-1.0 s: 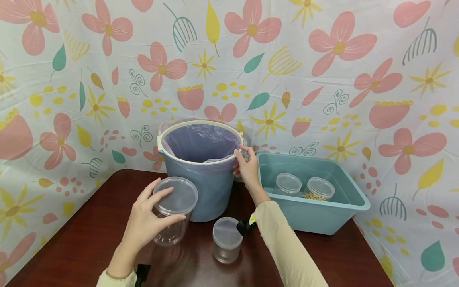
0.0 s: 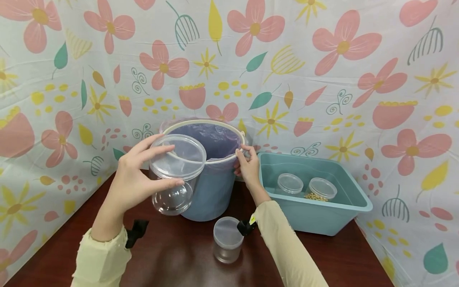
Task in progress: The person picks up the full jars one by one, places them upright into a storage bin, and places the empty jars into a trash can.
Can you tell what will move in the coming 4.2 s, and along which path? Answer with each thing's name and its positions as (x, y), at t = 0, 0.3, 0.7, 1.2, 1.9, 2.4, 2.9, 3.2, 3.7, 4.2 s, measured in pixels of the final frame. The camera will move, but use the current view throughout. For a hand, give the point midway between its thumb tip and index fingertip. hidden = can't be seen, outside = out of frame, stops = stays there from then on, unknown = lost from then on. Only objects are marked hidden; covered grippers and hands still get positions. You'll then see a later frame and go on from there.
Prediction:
large clear plastic jar with lid: (176, 175) (177, 160) (176, 140) (179, 126) (194, 144) (201, 159) stops
left hand: (185, 167) (182, 147) (171, 124) (176, 116) (200, 141) (206, 154) (206, 153) (205, 161) (204, 178) (210, 196)

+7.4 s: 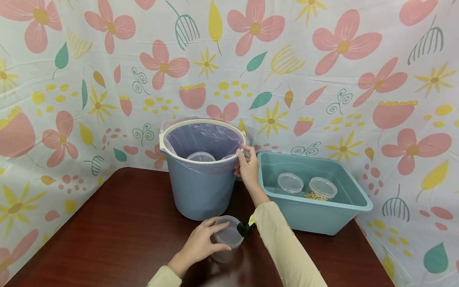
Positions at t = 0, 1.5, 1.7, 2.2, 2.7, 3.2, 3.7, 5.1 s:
small clear jar with frosted lid: (227, 238) (214, 202) (212, 197) (211, 176) (201, 139) (195, 123) (194, 133) (189, 140)
left hand: (238, 236) (223, 198) (222, 192) (217, 171) (201, 136) (200, 125) (202, 133) (199, 140)

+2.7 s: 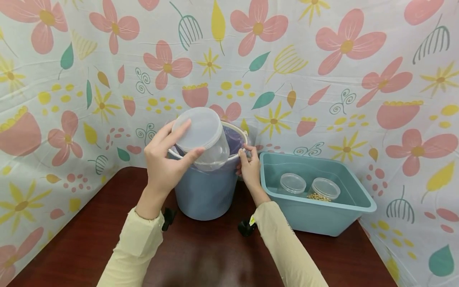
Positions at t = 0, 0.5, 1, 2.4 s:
small clear jar with frosted lid: (203, 139) (197, 123) (196, 132) (192, 140)
left hand: (203, 135) (202, 125) (204, 133) (201, 140)

